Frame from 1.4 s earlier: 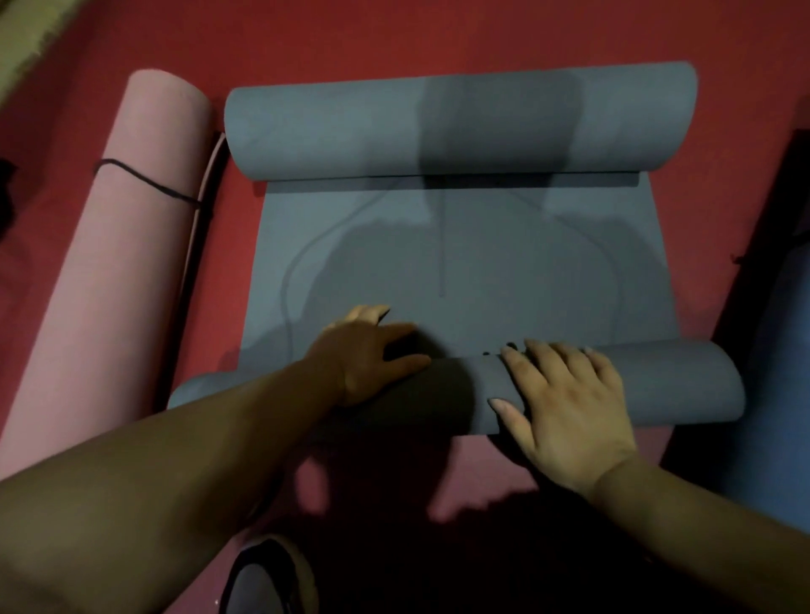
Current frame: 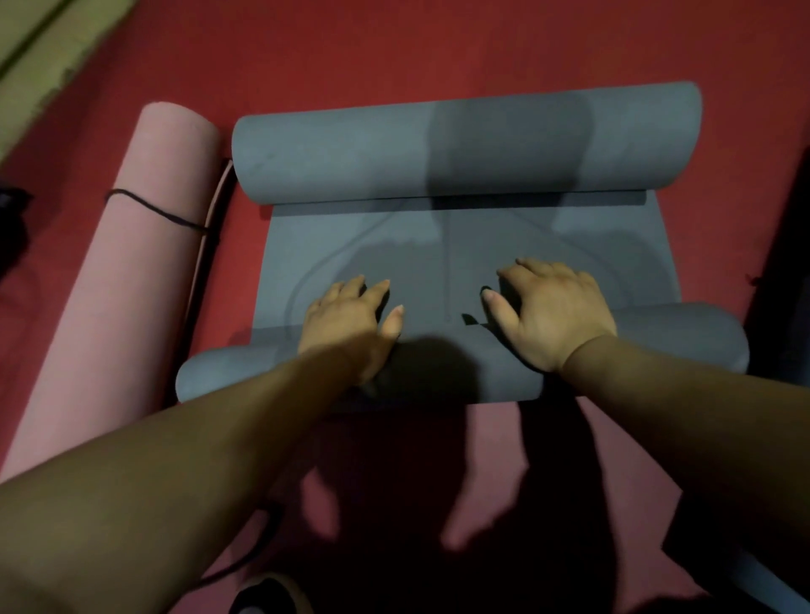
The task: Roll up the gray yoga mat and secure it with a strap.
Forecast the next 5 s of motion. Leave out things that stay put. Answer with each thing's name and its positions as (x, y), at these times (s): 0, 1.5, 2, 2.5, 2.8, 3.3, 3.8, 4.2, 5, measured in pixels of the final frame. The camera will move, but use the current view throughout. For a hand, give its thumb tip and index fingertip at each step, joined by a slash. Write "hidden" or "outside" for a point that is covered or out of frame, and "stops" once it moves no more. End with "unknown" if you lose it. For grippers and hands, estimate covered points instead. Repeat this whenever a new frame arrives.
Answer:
gray yoga mat: (458, 266) (457, 252) (455, 241) (455, 236) (454, 233) (455, 225) (454, 215) (454, 216) (487, 363)
left hand: (397, 306)/(381, 276) (417, 293)/(392, 271) (405, 246)/(388, 229) (411, 263)/(390, 235) (426, 297)/(399, 252) (425, 251)/(397, 219) (424, 219)/(397, 197) (435, 287)/(409, 219) (457, 463)/(439, 364)
right hand: (490, 292)/(505, 273) (484, 288)/(504, 265) (489, 232)/(503, 219) (481, 312)/(497, 258) (474, 283)/(493, 240) (468, 243)/(488, 203) (469, 222)/(482, 191) (485, 293)/(479, 210) (512, 446)/(514, 359)

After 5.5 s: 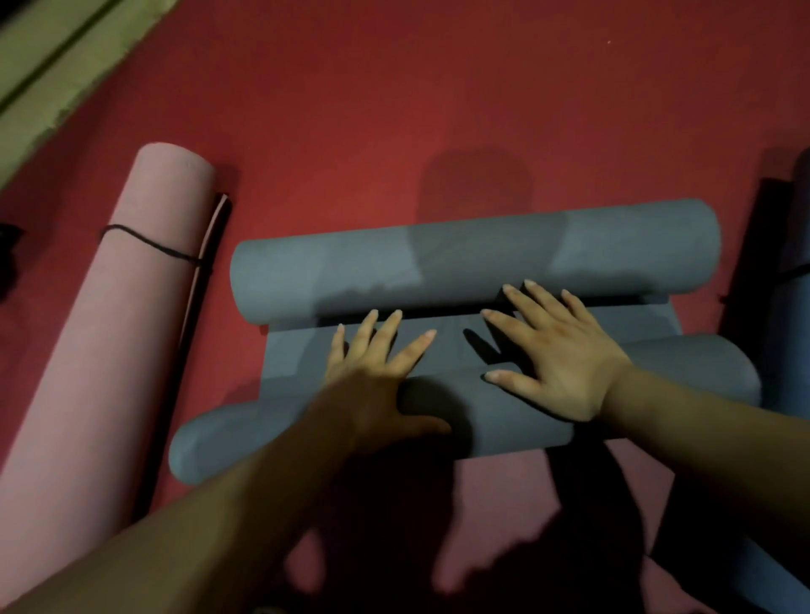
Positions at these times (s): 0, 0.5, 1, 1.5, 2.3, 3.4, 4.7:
gray yoga mat: (468, 352) (461, 335) (462, 313) (457, 305) (451, 279) (449, 262) (473, 352)
left hand: (447, 428)/(430, 325) (432, 350)/(413, 281) (426, 335)/(394, 284) (413, 290)/(387, 252) (418, 300)/(394, 259) (433, 324)/(411, 247) (432, 371)/(407, 311)
right hand: (491, 368)/(488, 304) (482, 324)/(495, 275) (478, 285)/(491, 240) (478, 313)/(492, 281) (463, 249)/(484, 212) (486, 327)/(473, 238) (490, 322)/(492, 272)

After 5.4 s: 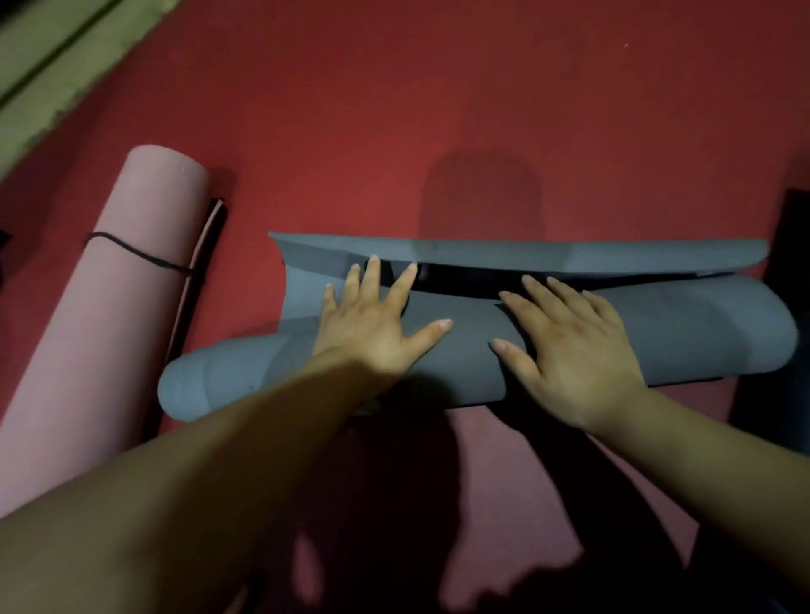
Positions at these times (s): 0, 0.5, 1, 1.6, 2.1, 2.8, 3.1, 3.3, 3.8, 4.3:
gray yoga mat: (478, 339) (475, 309) (462, 282) (466, 282) (482, 411) (483, 417) (505, 447) (515, 463) (747, 286) hidden
left hand: (445, 320)/(409, 262) (446, 351)/(420, 279) (441, 262)/(410, 215) (432, 326)/(406, 237) (443, 404)/(408, 337) (449, 425)/(404, 342) (480, 515)/(425, 416) (499, 535)/(475, 385) unknown
right hand: (499, 339)/(509, 295) (486, 266)/(509, 224) (472, 305)/(496, 240) (492, 331)/(485, 233) (494, 358)/(504, 335) (519, 352)/(554, 324) (589, 440)/(750, 439) (617, 433)/(718, 450) outside unknown

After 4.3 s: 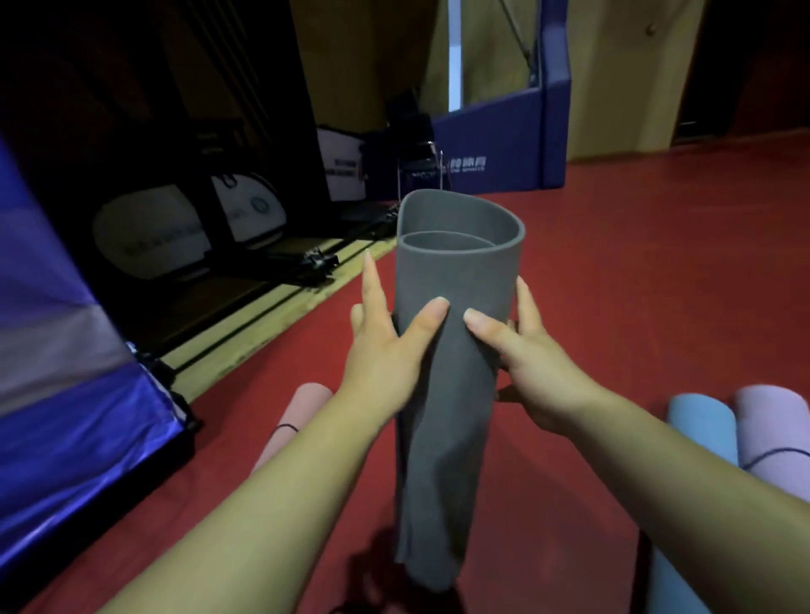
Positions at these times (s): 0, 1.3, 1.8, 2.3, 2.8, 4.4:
gray yoga mat: (449, 386) (497, 397) (508, 416) (522, 393) (530, 430) (520, 416)
left hand: (444, 305)/(364, 243) (416, 242)/(448, 258) (456, 314)/(472, 303) (458, 258)/(496, 263) (485, 318)/(506, 310) (380, 302)/(420, 291)
right hand: (465, 315)/(510, 273) (534, 269)/(518, 234) (534, 302)/(521, 283) (548, 256)/(540, 249) (556, 310)/(543, 292) (433, 360)/(420, 275)

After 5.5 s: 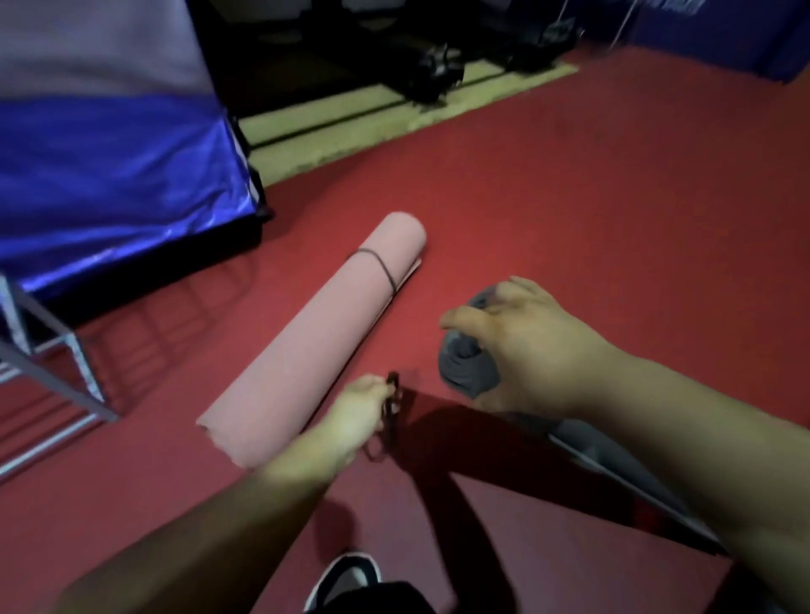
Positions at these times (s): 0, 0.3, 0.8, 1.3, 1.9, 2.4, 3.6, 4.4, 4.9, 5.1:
gray yoga mat: (576, 430) outside outside outside outside outside (761, 379) outside outside outside
black elastic loop strap: (387, 415) hidden hidden hidden hidden hidden (804, 406) hidden hidden outside
left hand: (389, 394)/(397, 401) (713, 136)/(745, 146) unknown
right hand: (483, 406)/(442, 322) outside unknown

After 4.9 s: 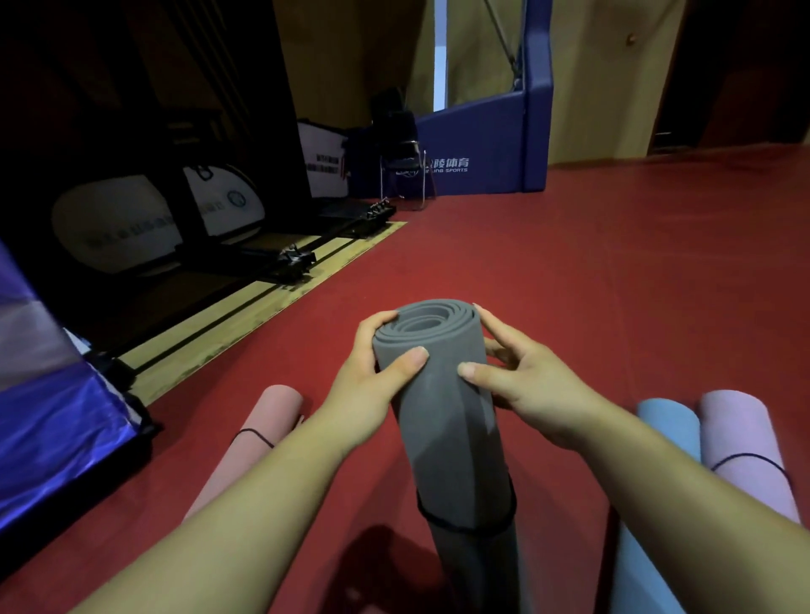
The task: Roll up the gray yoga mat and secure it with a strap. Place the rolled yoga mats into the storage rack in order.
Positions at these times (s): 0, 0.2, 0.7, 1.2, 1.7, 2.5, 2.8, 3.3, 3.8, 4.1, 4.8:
gray yoga mat: (456, 456) (447, 414) (351, 311) outside hidden hidden hidden hidden outside outside outside
black elastic loop strap: (468, 528) (456, 468) (365, 340) outside hidden hidden hidden hidden hidden hidden hidden
left hand: (427, 353)/(404, 313) (423, 310)/(404, 294) (329, 257)/(310, 257) outside unknown
right hand: (462, 371)/(471, 305) (451, 328)/(452, 290) (351, 272)/(360, 245) outside unknown

